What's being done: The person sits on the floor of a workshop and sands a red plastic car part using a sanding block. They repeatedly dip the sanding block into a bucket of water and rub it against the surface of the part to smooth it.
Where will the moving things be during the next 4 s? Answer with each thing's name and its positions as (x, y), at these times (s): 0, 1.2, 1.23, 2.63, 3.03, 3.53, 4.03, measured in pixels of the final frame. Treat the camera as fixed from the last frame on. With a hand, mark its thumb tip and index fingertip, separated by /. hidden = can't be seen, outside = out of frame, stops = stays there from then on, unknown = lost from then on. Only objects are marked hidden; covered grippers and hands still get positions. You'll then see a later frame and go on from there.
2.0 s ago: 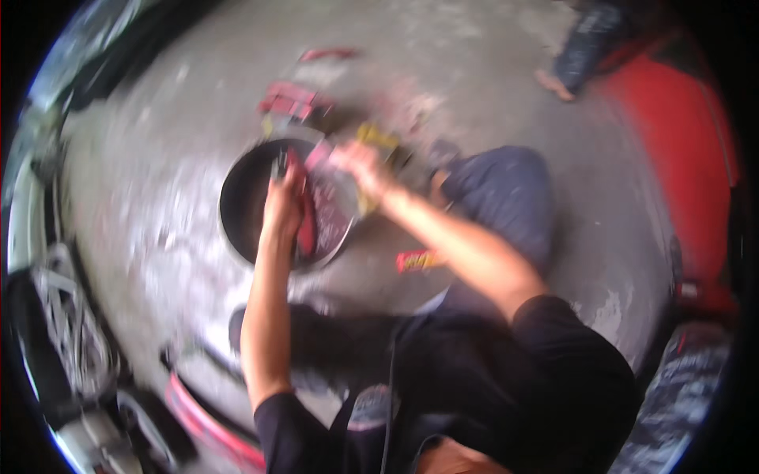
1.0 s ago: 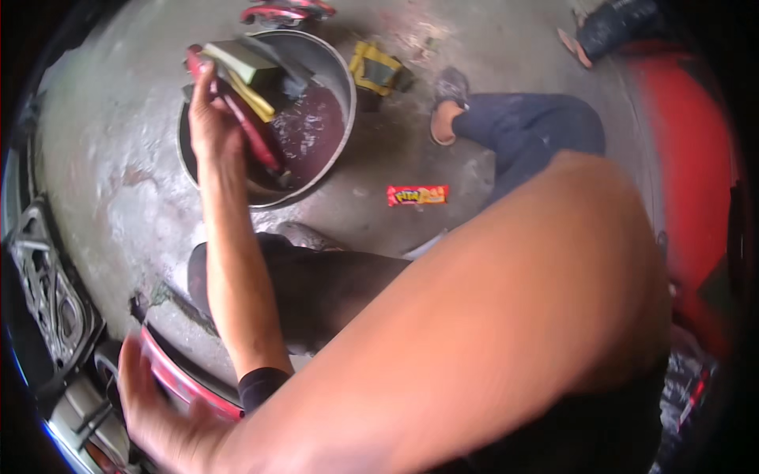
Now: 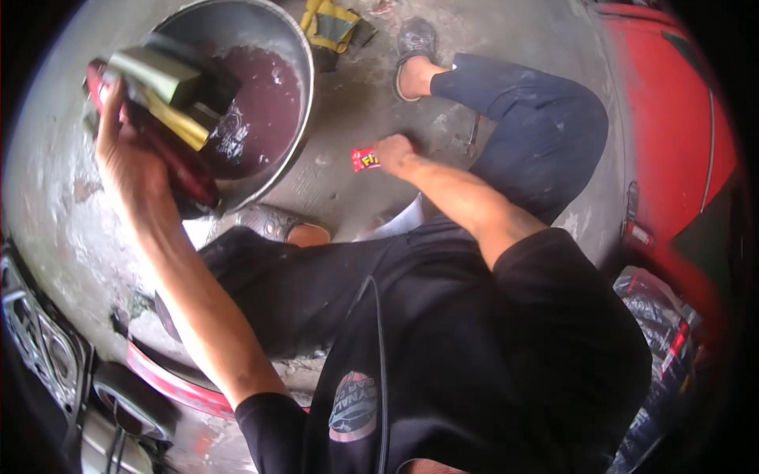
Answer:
red car door handle: (157, 140) (119, 151) (108, 169) (220, 62) (247, 42) (257, 14) outside
sanding block with sandpaper: (164, 81) (101, 94) (87, 112) (293, 20) outside outside outside
red and orange snack packet: (371, 158) (517, 119) (495, 123) hidden hidden (471, 122) (471, 122)
left hand: (113, 86)/(125, 77) (71, 118)/(75, 105) (68, 122)/(73, 108) (212, 21)/(189, 10) (230, 15)/(220, 1) (237, 2)/outside outside
right hand: (388, 162)/(385, 154) (525, 116)/(526, 117) (509, 121)/(512, 123) (255, 18)/outside outside (333, 0)/outside outside

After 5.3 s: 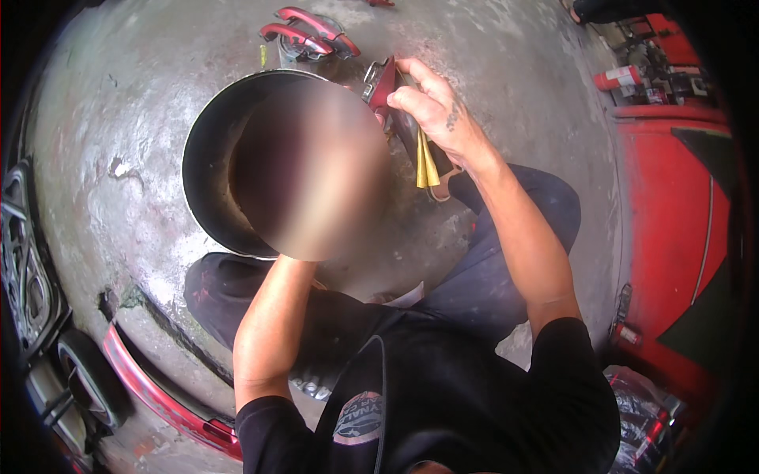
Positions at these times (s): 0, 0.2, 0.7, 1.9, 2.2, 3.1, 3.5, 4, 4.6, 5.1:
red car door handle: (383, 90) (378, 91) (353, 133) (338, 98) (307, 103) (292, 98) (285, 95) (281, 93) (283, 92) (320, 95)
sanding block with sandpaper: (414, 128) (413, 125) (426, 107) (402, 93) (403, 83) (424, 80) (343, 141) (362, 85) (358, 88) (375, 81)
left hand: (376, 117)/(352, 93) (369, 114)/(356, 95) (333, 101)/(366, 109) (370, 121)/(334, 76) (332, 114)/(320, 89) (321, 100)/(305, 88) (317, 95)/(303, 79) (314, 101)/(292, 70) (322, 107)/(295, 74) (360, 126)/(301, 75)
right hand: (391, 94)/(383, 71) (391, 96)/(386, 70) (431, 77)/(410, 56) (394, 72)/(412, 59) (428, 59)/(420, 46) (419, 82)/(437, 35) (377, 161)/(336, 116) (360, 119)/(364, 56) (344, 116)/(382, 49) (379, 97)/(393, 50)

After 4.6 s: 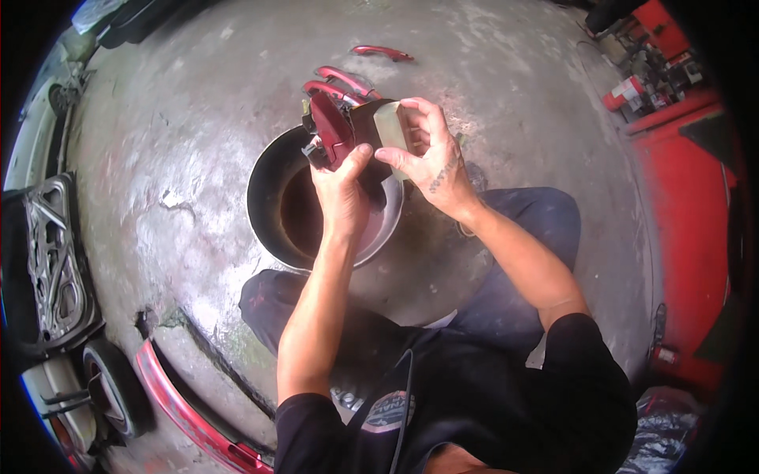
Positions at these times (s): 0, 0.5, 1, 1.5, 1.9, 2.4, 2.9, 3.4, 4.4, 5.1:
red car door handle: (336, 136) (363, 138) (353, 135) (351, 134) (345, 135) (340, 139) (336, 138) (324, 136) (338, 141) (342, 151)
sanding block with sandpaper: (390, 133) (402, 127) (394, 126) (392, 131) (378, 127) (373, 128) (370, 130) (373, 130) (374, 148) (374, 172)
left hand: (365, 147)/(343, 123) (394, 159)/(349, 123) (379, 151)/(340, 123) (378, 150)/(338, 126) (371, 147)/(325, 125) (365, 151)/(322, 128) (366, 149)/(322, 124) (351, 143)/(324, 126) (359, 147)/(339, 132) (357, 153)/(351, 139)
right hand: (382, 154)/(405, 102) (406, 139)/(413, 103) (407, 148)/(406, 116) (406, 155)/(400, 114) (399, 156)/(391, 118) (392, 154)/(379, 118) (392, 155)/(377, 120) (378, 162)/(366, 126) (372, 170)/(378, 120) (387, 189)/(372, 152)

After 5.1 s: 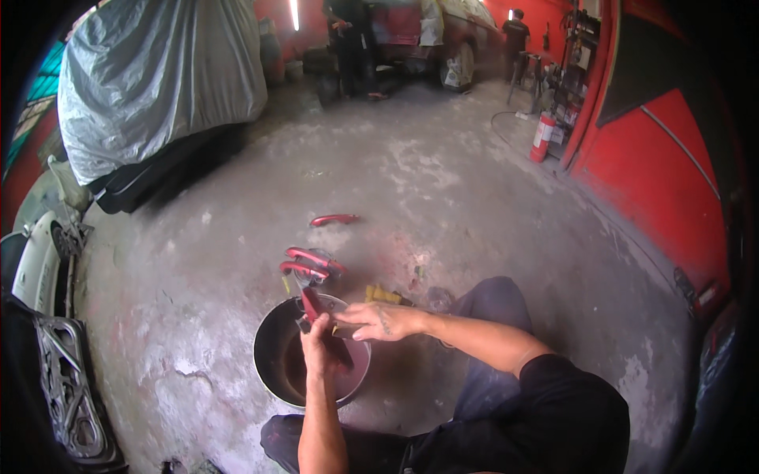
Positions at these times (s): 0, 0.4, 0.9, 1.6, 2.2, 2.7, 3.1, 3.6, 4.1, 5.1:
red car door handle: (317, 315) (315, 314) (341, 320) (352, 322) (351, 313) (352, 319) (349, 310) (344, 328) (343, 311) (334, 311)
sanding block with sandpaper: (344, 325) (371, 292) (368, 285) (367, 281) (352, 274) (351, 299) (348, 274) (367, 288) (398, 302) (365, 305)
left hand: (327, 314)/(321, 305) (317, 309)/(327, 304) (336, 310)/(341, 304) (354, 319)/(356, 321) (353, 318)/(359, 329) (353, 318)/(356, 322) (350, 318)/(358, 328) (347, 329)/(346, 332) (343, 314)/(334, 310) (326, 315)/(334, 312)
right hand: (356, 334)/(339, 311) (370, 275)/(353, 282) (366, 287)/(362, 267) (367, 290)/(358, 270) (357, 287)/(348, 270) (352, 306)/(339, 293) (351, 289)/(343, 274) (361, 278)/(347, 275) (402, 287)/(390, 285) (357, 315)/(356, 293)

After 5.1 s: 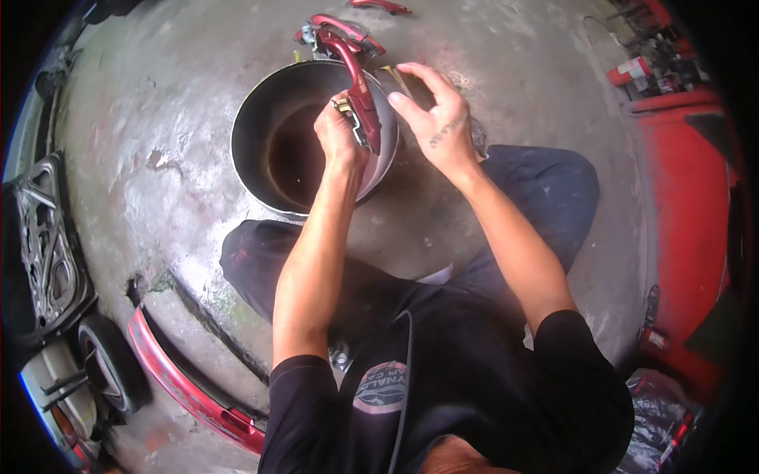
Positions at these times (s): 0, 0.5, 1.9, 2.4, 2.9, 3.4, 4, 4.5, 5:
red car door handle: (357, 89) (363, 90) (382, 101) (390, 109) (389, 106) (387, 90) (392, 98) (390, 87) (384, 77)
sanding block with sandpaper: (410, 90) (379, 78) (403, 101) (408, 104) (398, 83) (398, 111) (412, 133) (406, 104) (396, 90)
left hand: (345, 92)/(356, 91) (342, 94)/(352, 102) (366, 107)/(377, 109) (374, 109)/(383, 112) (379, 104)/(388, 108) (377, 97)/(388, 98) (376, 98)/(385, 97) (376, 94)/(386, 97) (375, 100)/(388, 104)
right hand: (394, 99)/(403, 71) (368, 96)/(363, 70) (389, 118)/(386, 94) (397, 113)/(392, 93) (394, 99)/(389, 79) (390, 134)/(382, 109) (400, 152)/(389, 126) (397, 116)/(392, 95) (392, 117)/(384, 98)

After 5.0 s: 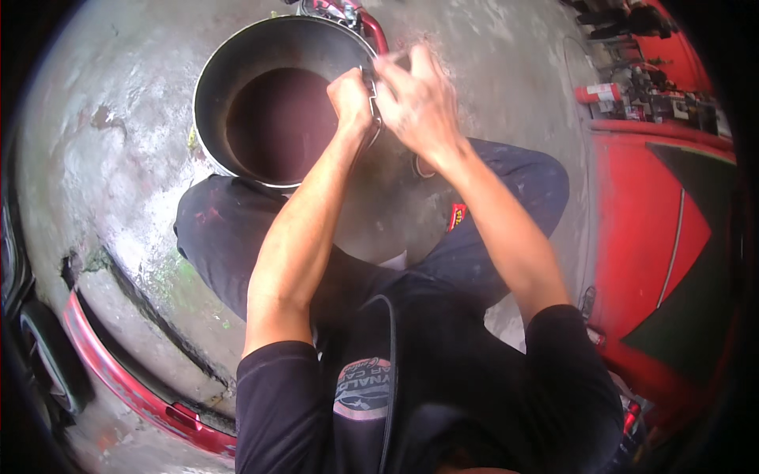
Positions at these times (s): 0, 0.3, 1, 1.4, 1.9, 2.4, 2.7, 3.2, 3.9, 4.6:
red car door handle: (377, 50) (377, 48) (379, 73) (376, 69) (374, 64) (372, 67) (372, 68) (371, 65) (372, 70) (377, 79)
sanding block with sandpaper: (398, 64) (400, 61) (411, 117) (407, 98) (404, 90) (404, 93) (404, 93) (399, 90) (395, 98) (402, 48)
right hand: (387, 91)/(383, 70) (386, 80)/(382, 60) (400, 132)/(400, 103) (389, 119)/(388, 93) (392, 101)/(391, 76) (390, 116)/(391, 91) (390, 117)/(390, 92) (389, 112)/(390, 85) (384, 123)/(385, 97) (393, 63)/(392, 48)

